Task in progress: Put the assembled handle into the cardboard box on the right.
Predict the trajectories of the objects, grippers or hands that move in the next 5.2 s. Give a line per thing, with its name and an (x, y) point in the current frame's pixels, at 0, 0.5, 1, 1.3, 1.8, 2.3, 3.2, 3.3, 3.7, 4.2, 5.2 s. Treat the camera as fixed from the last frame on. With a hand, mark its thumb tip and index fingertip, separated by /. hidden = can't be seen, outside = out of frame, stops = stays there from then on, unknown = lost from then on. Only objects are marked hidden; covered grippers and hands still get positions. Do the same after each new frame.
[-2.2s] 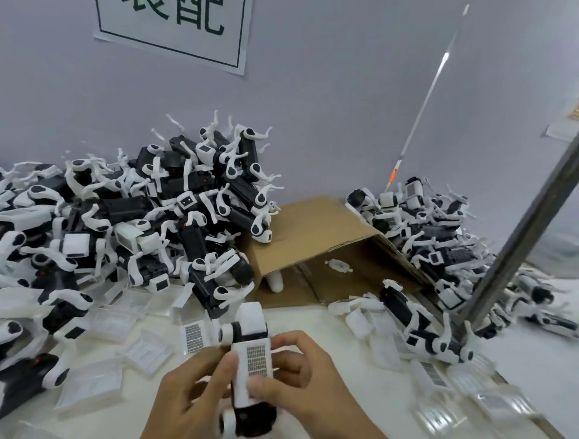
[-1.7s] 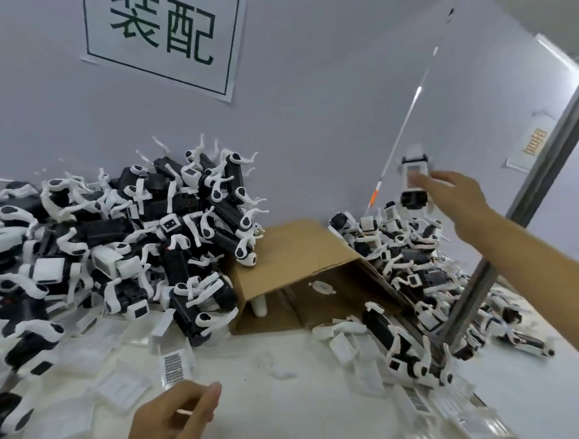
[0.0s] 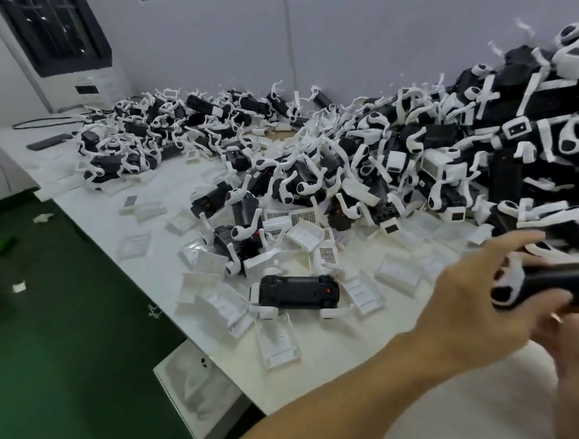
black handle part with white legs: hidden hidden hidden (543, 295) (537, 288) (562, 272) (552, 269) (554, 269) (565, 269) outside (488, 254)

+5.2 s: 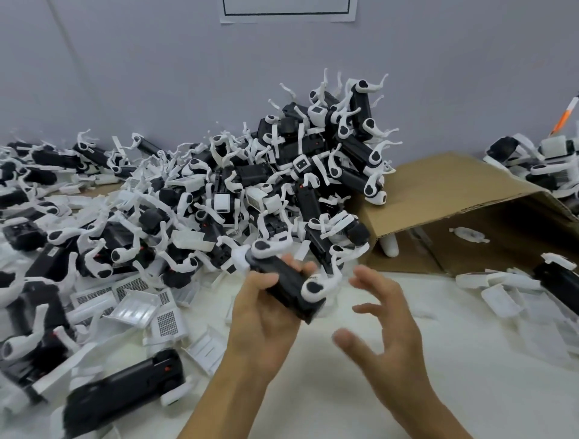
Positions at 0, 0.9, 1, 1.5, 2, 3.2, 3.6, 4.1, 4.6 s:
black handle part with white legs: (284, 281) (319, 286) (319, 287) (312, 284) (312, 283) (383, 271) (361, 275) (349, 272) (353, 273)
white shell with grille: (232, 311) (232, 311) (232, 311) (232, 311) (232, 311) (280, 294) (281, 280) (309, 271) (346, 279)
left hand: (288, 278)/(298, 261) (307, 267)/(339, 273) (306, 268)/(340, 274) (298, 265)/(333, 271) (299, 266)/(335, 270) (279, 301)/(277, 271) (274, 250)/(274, 258) (309, 279)/(298, 246) (353, 290)/(343, 270)
right hand: (340, 326)/(353, 269) (311, 342)/(322, 317) (312, 341)/(324, 319) (312, 336)/(318, 318) (312, 336)/(322, 321) (344, 301)/(379, 273) (330, 322)/(363, 262) (321, 327)/(372, 261) (326, 322)/(373, 258)

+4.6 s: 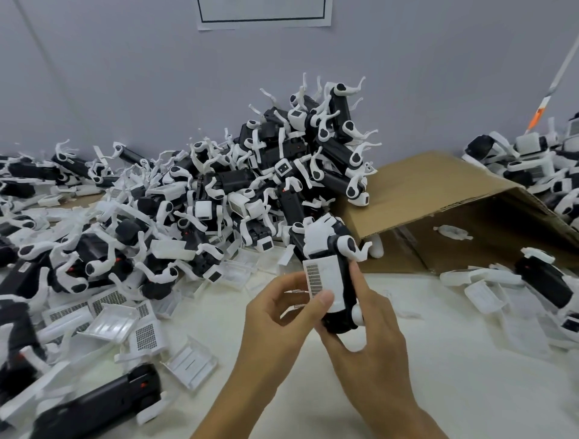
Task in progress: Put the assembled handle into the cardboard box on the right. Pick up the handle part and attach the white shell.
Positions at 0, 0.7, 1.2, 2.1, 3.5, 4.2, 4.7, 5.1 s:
black handle part with white legs: (332, 276) (328, 309) (335, 304) (419, 228) hidden hidden hidden hidden
white shell with grille: (324, 283) (330, 316) (336, 311) (406, 233) hidden hidden hidden hidden
black handle part with white legs: hidden hidden hidden hidden hidden (229, 243) (330, 302) (298, 272)
left hand: (332, 294)/(322, 274) (351, 327)/(344, 286) (326, 297)/(341, 286) (304, 295)/(322, 303) (191, 280)/(172, 246) (200, 244)/(188, 246) (318, 299)/(329, 297) (297, 274)/(307, 272)
right hand: (309, 327)/(351, 260) (332, 298)/(314, 304) (350, 297)/(321, 294) (409, 258)/(439, 252) (333, 291)/(328, 299) (325, 291)/(318, 302) (332, 284)/(321, 276) (294, 318)/(310, 273)

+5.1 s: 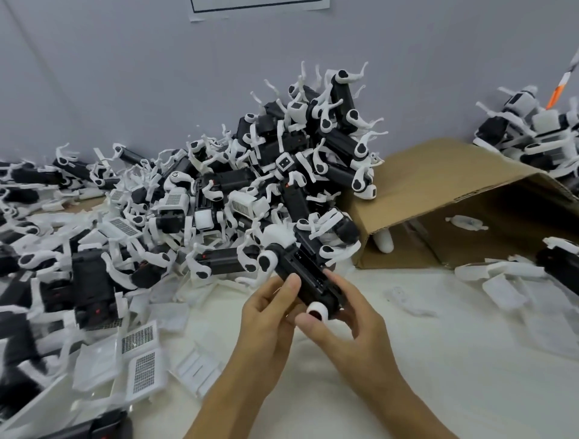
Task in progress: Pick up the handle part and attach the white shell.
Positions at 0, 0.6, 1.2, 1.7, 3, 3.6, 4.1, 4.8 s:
black handle part with white legs: (303, 273) (296, 275) (317, 301) (331, 304) (293, 284) (284, 281) (290, 283) (285, 282)
left hand: (301, 276)/(312, 272) (319, 291)/(312, 270) (290, 317)/(306, 271) (307, 311)/(316, 268) (278, 276)/(315, 280) stops
right hand: (300, 323)/(315, 273) (294, 324)/(307, 277) (288, 339)/(312, 278) (304, 324)/(321, 289) (289, 336)/(299, 321) (291, 331)/(292, 306) (288, 335)/(296, 318) (291, 331)/(294, 323)

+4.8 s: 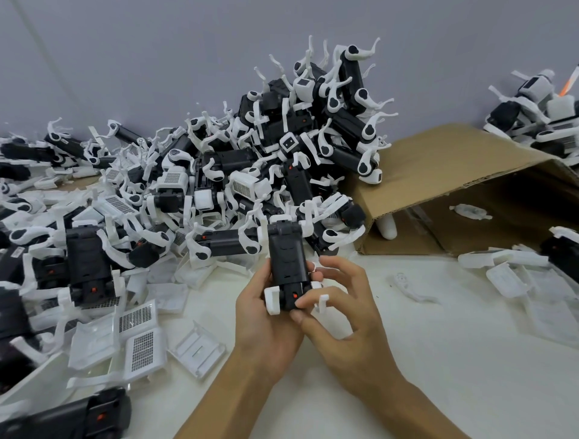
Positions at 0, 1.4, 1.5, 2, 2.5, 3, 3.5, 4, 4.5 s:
black handle part with white legs: (289, 263) (382, 280) (388, 271) (348, 272) (336, 269) (342, 273) (335, 287) (339, 289) (324, 266)
white shell with grille: hidden (304, 276) (306, 280) (317, 259) (327, 278) (340, 280) (334, 289) (341, 293) (326, 272)
left hand: (278, 257)/(307, 259) (323, 303)/(318, 280) (306, 289)/(307, 275) (321, 269)/(307, 240) (353, 295)/(325, 246) (335, 291)/(330, 252) (322, 266)/(345, 279) (328, 272)/(348, 274) (319, 266)/(331, 251)
right hand: (295, 313)/(298, 304) (327, 277)/(340, 267) (346, 271)/(349, 265) (339, 268)/(337, 267) (354, 266)/(330, 255) (335, 271)/(326, 262) (351, 261)/(320, 282) (354, 265)/(325, 287) (327, 285)/(333, 250)

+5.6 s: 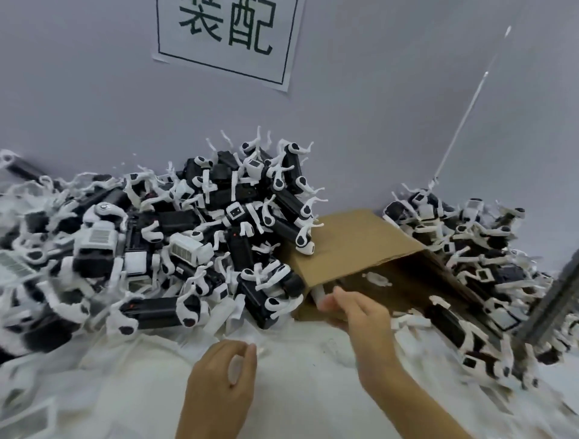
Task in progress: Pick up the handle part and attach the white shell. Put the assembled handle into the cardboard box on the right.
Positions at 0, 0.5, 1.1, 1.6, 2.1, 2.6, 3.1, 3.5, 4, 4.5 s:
black handle part with white legs: (282, 281) (282, 283) (253, 341) (271, 347) (272, 344) (281, 369) (281, 374) (255, 334) (263, 355) (261, 356)
left hand: (251, 352)/(254, 363) (244, 349)/(250, 356) (246, 324)/(269, 328) (273, 348)/(279, 337) (286, 358)/(292, 345) (253, 387)/(277, 343) (276, 387)/(284, 332) (262, 346)/(243, 328) (242, 336)/(285, 340) (239, 337)/(284, 349)
right hand: (334, 292)/(319, 306) (275, 294)/(288, 271) (272, 393)/(262, 359) (256, 419)/(278, 344) (258, 408)/(282, 340) (258, 401)/(289, 341) (284, 380)/(291, 356) (341, 340)/(306, 343) (259, 418)/(268, 388) (257, 420)/(269, 405)

